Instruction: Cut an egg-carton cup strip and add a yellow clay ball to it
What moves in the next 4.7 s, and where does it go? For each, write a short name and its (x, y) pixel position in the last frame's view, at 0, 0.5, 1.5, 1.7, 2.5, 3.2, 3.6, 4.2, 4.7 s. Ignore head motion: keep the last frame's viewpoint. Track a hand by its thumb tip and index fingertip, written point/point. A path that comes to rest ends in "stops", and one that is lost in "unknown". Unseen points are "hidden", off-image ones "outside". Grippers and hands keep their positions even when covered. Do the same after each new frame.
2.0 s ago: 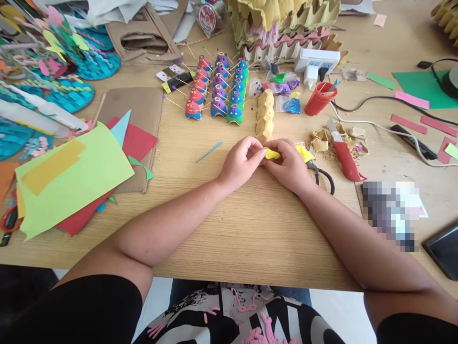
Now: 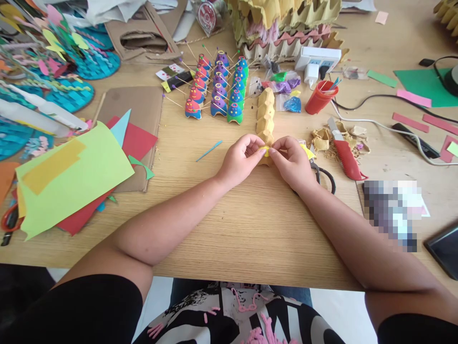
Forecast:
tan egg-carton strip: (266, 118) (266, 118) (266, 118) (266, 118) (266, 118) (266, 118) (267, 117) (269, 105) (279, 100)
left hand: (264, 150)/(263, 146) (263, 150)/(266, 145) (259, 147)/(262, 144) (258, 147)/(262, 144) (256, 140)/(258, 139) (269, 135)/(261, 136) (267, 141)/(258, 134) (263, 129)/(261, 123) (271, 140)/(269, 126)
right hand: (266, 149)/(274, 151) (265, 149)/(270, 146) (261, 151)/(260, 146) (261, 152)/(260, 146) (265, 147)/(264, 143) (266, 146)/(266, 142) (264, 150)/(263, 144) (275, 140)/(273, 130) (271, 147)/(269, 139)

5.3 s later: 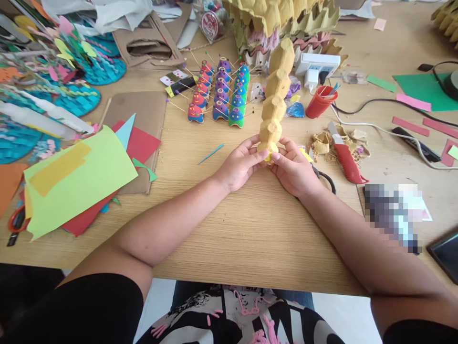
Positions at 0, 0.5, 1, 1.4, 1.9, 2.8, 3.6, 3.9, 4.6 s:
tan egg-carton strip: (276, 101) (275, 102) (274, 106) (276, 112) (278, 113) (280, 109) (278, 115) stops
left hand: (272, 149)/(271, 135) (270, 148)/(269, 135) (270, 145)/(270, 138) (268, 141)/(269, 139) (270, 142)/(272, 138) (274, 149)/(272, 140) (271, 140)/(270, 140) (271, 140)/(270, 141) (271, 144)/(271, 140)

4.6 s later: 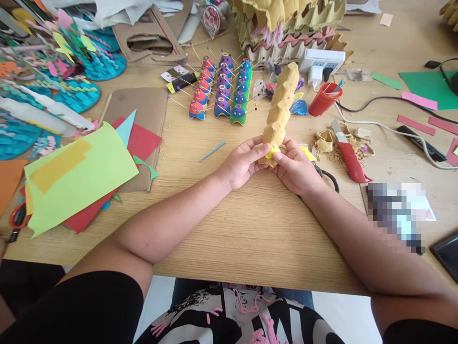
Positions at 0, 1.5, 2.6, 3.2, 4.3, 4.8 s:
tan egg-carton strip: (280, 112) (285, 101) stops
left hand: (275, 141)/(274, 138) (276, 146)/(274, 136) (278, 152)/(273, 136) (273, 140)/(275, 134) (278, 150)/(274, 137) (275, 145)/(275, 135)

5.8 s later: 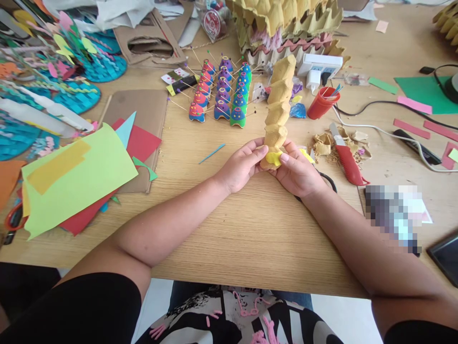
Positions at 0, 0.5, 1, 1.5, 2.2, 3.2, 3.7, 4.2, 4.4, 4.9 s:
tan egg-carton strip: (278, 110) (271, 97) (263, 95) (269, 95) (264, 96) (263, 99) (266, 96) (268, 95) stops
yellow clay piece: (273, 159) (270, 159) (267, 154) stops
left hand: (273, 144)/(274, 141) (270, 143)/(268, 138) (266, 139)/(263, 134) (268, 140)/(266, 135) (268, 139)/(264, 135) (269, 138)/(264, 135) (268, 137)/(264, 135) (267, 135)/(265, 133) stops
right hand: (278, 154)/(276, 142) (283, 153)/(276, 138) (272, 156)/(270, 156) (268, 161)/(270, 161) (263, 168)/(270, 158) (264, 165)/(270, 158) (264, 164)/(270, 159) (266, 163)/(268, 162) (265, 164)/(268, 163) (270, 161)/(270, 159)

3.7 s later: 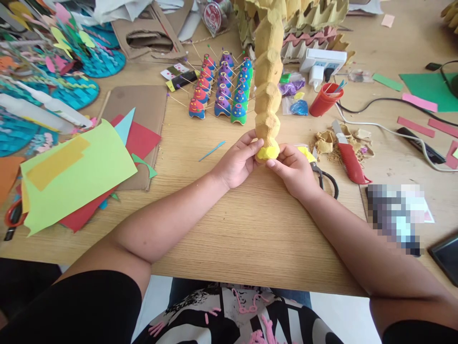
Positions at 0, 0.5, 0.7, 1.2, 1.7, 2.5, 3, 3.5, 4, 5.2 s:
tan egg-carton strip: (268, 92) (270, 91) (272, 91) (272, 89) (288, 93) (291, 97) (288, 98) (287, 98) (291, 95) (296, 90)
left hand: (269, 134)/(265, 132) (269, 132)/(266, 130) (268, 132)/(266, 130) (269, 135)/(266, 128) (274, 142)/(275, 133) (275, 151)/(270, 126) (275, 154)/(268, 125) (277, 156)/(270, 124) (279, 157)/(270, 125) (275, 153)/(266, 122)
right hand: (265, 162)/(271, 157) (267, 161)/(269, 159) (266, 162)/(269, 161) (271, 159)/(271, 157) (271, 157)/(269, 142) (283, 145)/(276, 144) (285, 143)/(275, 146) (285, 142)/(275, 146) (283, 145)/(274, 142) (284, 145)/(276, 137)

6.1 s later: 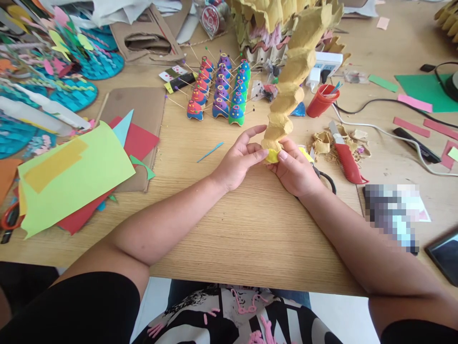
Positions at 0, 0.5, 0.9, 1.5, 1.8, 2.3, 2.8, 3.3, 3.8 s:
tan egg-carton strip: (291, 91) (283, 89) (284, 89) (277, 91) (274, 91) (272, 87) (278, 87) (280, 87) (289, 87)
left hand: (270, 149)/(267, 127) (271, 150)/(269, 129) (269, 148)/(269, 134) (264, 144)/(268, 133) (263, 143)/(268, 132) (262, 143)/(266, 127) (264, 146)/(267, 132) (266, 148)/(268, 134) (268, 149)/(274, 135)
right hand: (277, 151)/(272, 139) (272, 155)/(270, 138) (270, 158)/(271, 139) (273, 157)/(271, 138) (269, 157)/(268, 136) (273, 156)/(269, 149) (271, 160)/(269, 159) (273, 160)/(269, 159) (276, 160)/(270, 160)

